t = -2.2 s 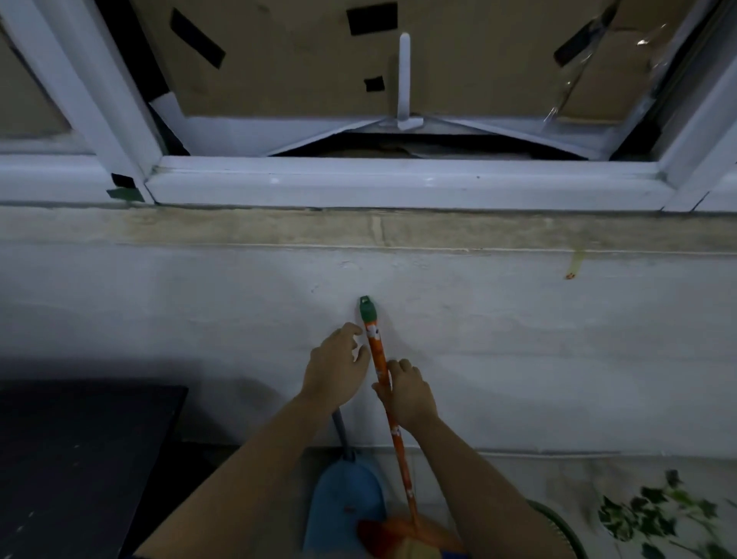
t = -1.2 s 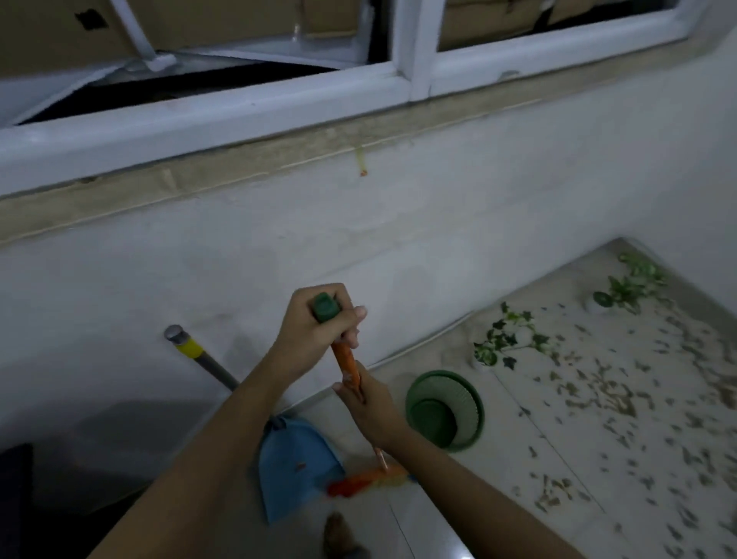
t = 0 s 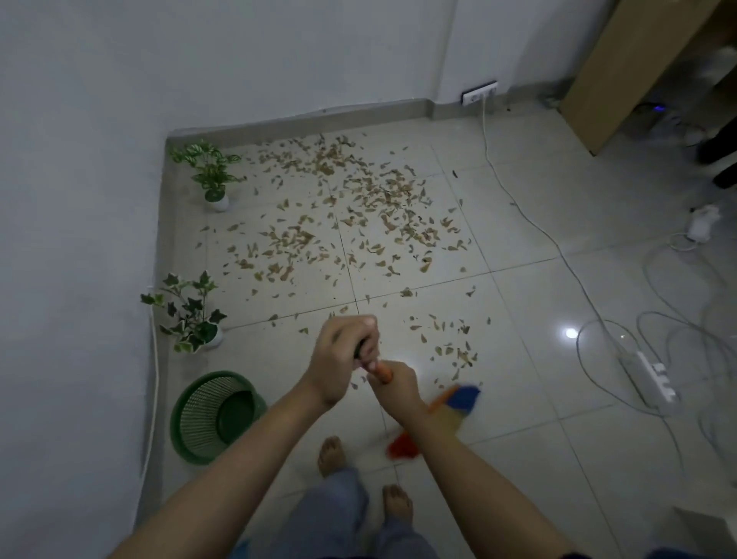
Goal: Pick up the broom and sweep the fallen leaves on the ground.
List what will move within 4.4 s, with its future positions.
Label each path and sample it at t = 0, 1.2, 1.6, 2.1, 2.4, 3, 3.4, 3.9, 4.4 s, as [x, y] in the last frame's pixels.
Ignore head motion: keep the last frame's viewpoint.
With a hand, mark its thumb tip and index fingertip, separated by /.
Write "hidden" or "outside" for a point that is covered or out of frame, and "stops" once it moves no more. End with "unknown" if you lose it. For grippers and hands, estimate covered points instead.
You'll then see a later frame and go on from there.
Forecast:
orange-handled broom with multicolored bristles: [405, 395] [436, 302] [504, 307] [535, 262] [532, 266] [525, 203] [460, 149] [530, 139] [538, 75]
dry brown leaves: [351, 219] [350, 165] [409, 174] [461, 153] [446, 156] [421, 111] [419, 79] [422, 97] [476, 36]
left hand: [376, 320]/[366, 356] [393, 189]/[384, 216] [499, 251]/[497, 271] [552, 171]/[552, 195] [547, 212]/[544, 230] [522, 125]/[516, 143] [468, 71]/[467, 84] [538, 74]/[538, 96] outside
right hand: [373, 373]/[381, 385] [405, 286]/[416, 297] [464, 305]/[474, 326] [477, 266]/[490, 280] [487, 276]/[503, 278] [491, 220]/[507, 219] [429, 165]/[439, 182] [506, 164]/[518, 156] [492, 105]/[512, 102]

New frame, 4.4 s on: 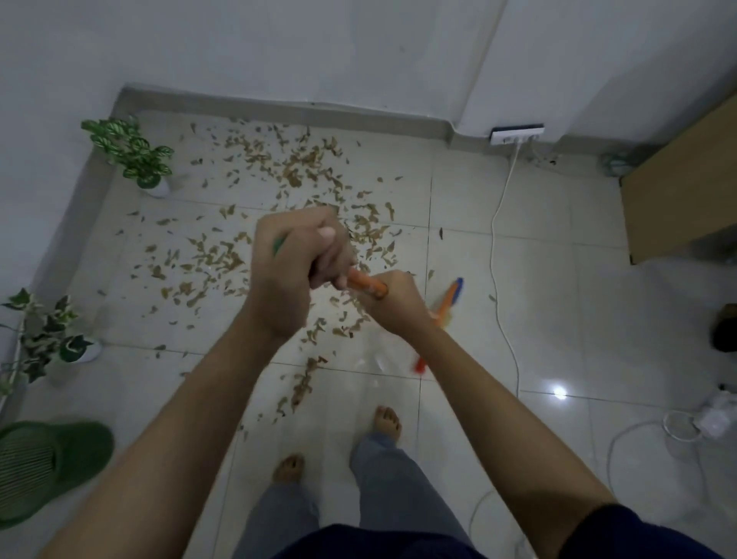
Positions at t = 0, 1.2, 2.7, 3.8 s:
orange-handled broom with multicolored bristles: [405, 307] [366, 222] [422, 130] [337, 258]
dry brown leaves: [276, 231] [297, 157] [338, 119] [265, 225]
left hand: [333, 226]/[329, 266] [305, 133]/[313, 183] [393, 110]/[416, 122] [269, 304]/[306, 320]
right hand: [362, 289]/[379, 306] [329, 248]/[344, 248] [393, 179]/[406, 174] [318, 287]/[329, 282]

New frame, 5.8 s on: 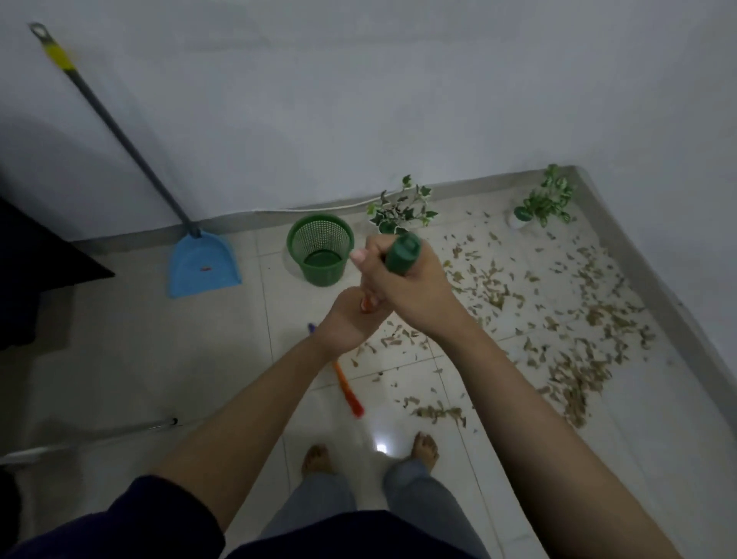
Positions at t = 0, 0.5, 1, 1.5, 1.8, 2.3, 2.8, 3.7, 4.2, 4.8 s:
orange-handled broom with multicolored bristles: [351, 334] [398, 352] [491, 331] [545, 360] [566, 314] [531, 278] [478, 221] [517, 229] [585, 176] [550, 147]
dry brown leaves: [541, 323] [545, 316] [594, 299] [601, 294] [635, 285] [581, 242] [565, 206] [586, 217] [618, 187] [597, 152]
left hand: [383, 306]/[382, 300] [421, 358]/[417, 369] [508, 345]/[501, 353] [554, 385]/[557, 389] [586, 338]/[584, 346] [539, 313]/[539, 313] [487, 262]/[482, 255] [518, 271]/[518, 262] [599, 225]/[596, 210] [547, 193]/[548, 186]
right hand: [348, 247]/[375, 283] [452, 326]/[462, 361] [614, 306]/[622, 334] [661, 361]/[674, 391] [735, 315]/outside [612, 270]/[611, 289] [552, 221]/[546, 230] [585, 231]/[577, 237] [717, 168]/[715, 172] [617, 126]/[615, 125]

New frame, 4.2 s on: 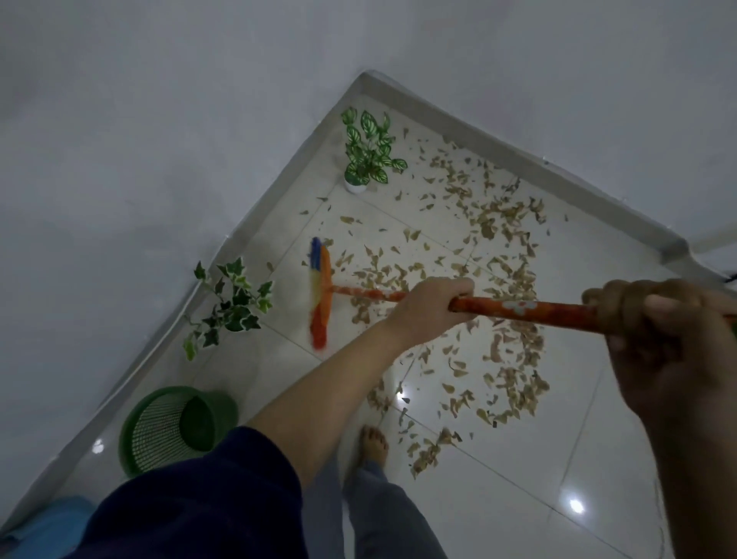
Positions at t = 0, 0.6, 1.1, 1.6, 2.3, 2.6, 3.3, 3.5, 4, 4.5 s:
orange-handled broom with multicolored bristles: [412, 300] [328, 202] [323, 139] [389, 181] [440, 253] [423, 250] [498, 382] [443, 405] [435, 470] [389, 535]
dry brown leaves: [466, 277] [384, 162] [384, 117] [419, 145] [465, 197] [490, 222] [540, 343] [544, 381] [483, 398] [466, 449]
left hand: [470, 308]/[456, 308] [372, 238]/[366, 236] [373, 187]/[361, 182] [440, 228]/[427, 220] [466, 293]/[459, 292] [459, 293]/[446, 297] [519, 398]/[510, 401] [472, 427]/[463, 420] [458, 469]/[458, 474] [427, 527]/[426, 531]
right hand: [634, 300]/[649, 341] [397, 161]/[395, 177] [417, 117]/[409, 126] [525, 143]/[521, 195] [548, 268]/[541, 298] [579, 306]/[571, 329] [717, 540]/outside outside outside outside

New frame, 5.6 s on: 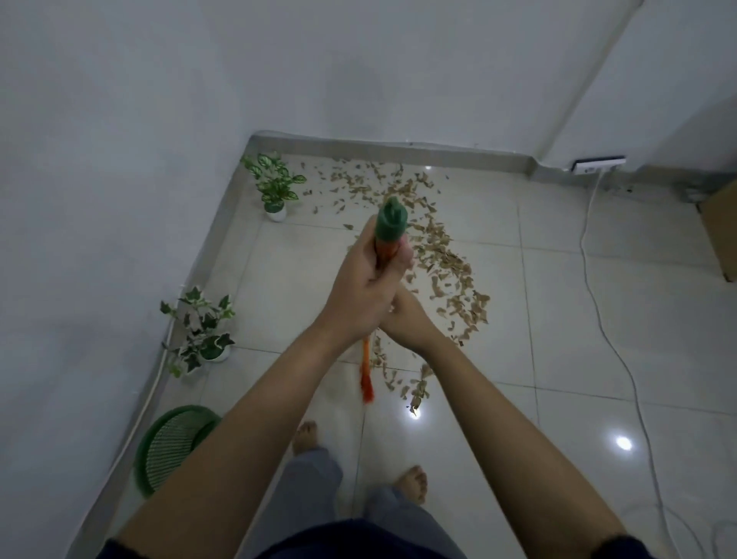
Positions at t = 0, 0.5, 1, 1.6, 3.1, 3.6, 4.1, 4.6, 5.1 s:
orange-handled broom with multicolored bristles: [377, 305] [406, 342] [365, 354] [400, 282] [539, 197] [475, 163] [571, 142] [561, 88] [512, 87]
dry brown leaves: [420, 259] [367, 249] [370, 217] [399, 182] [464, 136] [458, 127] [494, 130] [544, 70] [464, 105]
left hand: [415, 239]/[410, 245] [462, 191]/[444, 207] [379, 268]/[355, 288] [402, 176]/[385, 200] [520, 114]/[525, 139] [454, 93]/[475, 101] [570, 98]/[580, 114] outside/[593, 23] [506, 52]/[520, 55]
right hand: [365, 306]/[368, 292] [405, 323]/[418, 343] [371, 355]/[366, 365] [395, 286]/[396, 295] [493, 233]/[513, 236] [436, 212]/[449, 206] [529, 192]/[546, 182] [498, 153]/[520, 141] [488, 138]/[499, 131]

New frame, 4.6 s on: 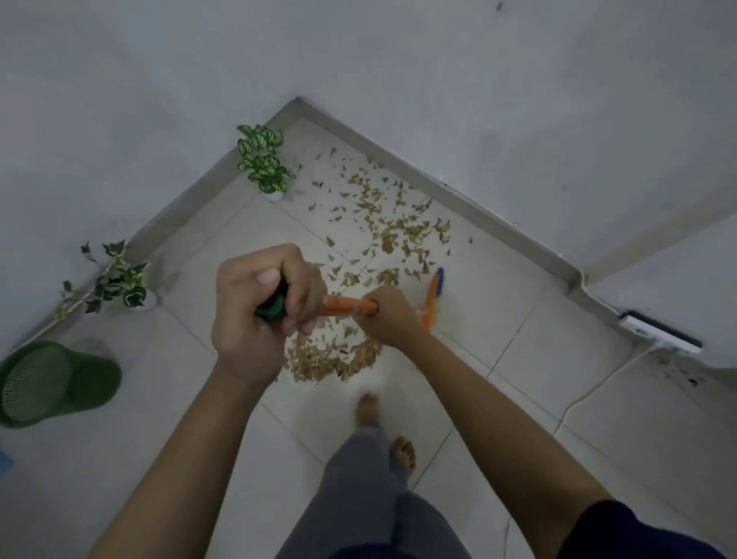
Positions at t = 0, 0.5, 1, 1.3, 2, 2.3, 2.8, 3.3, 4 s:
orange-handled broom with multicolored bristles: [394, 310] [460, 222] [377, 166] [416, 166] [414, 125] [416, 152] [409, 122] [390, 104] [366, 83]
dry brown leaves: [359, 277] [367, 224] [347, 166] [343, 202] [371, 167] [372, 190] [379, 171] [372, 130] [359, 107]
left hand: [299, 257]/[307, 304] [408, 189]/[417, 209] [271, 107]/[287, 141] [374, 165]/[387, 170] [382, 89]/[401, 111] [407, 148]/[424, 154] [388, 119]/[405, 124] [380, 62]/[388, 74] [359, 25]/[368, 42]
right hand: [359, 312]/[376, 321] [440, 257]/[452, 258] [362, 230]/[373, 222] [409, 212]/[419, 202] [398, 191]/[412, 178] [404, 210]/[416, 196] [391, 186]/[405, 172] [380, 180]/[391, 161] [366, 161]/[373, 144]

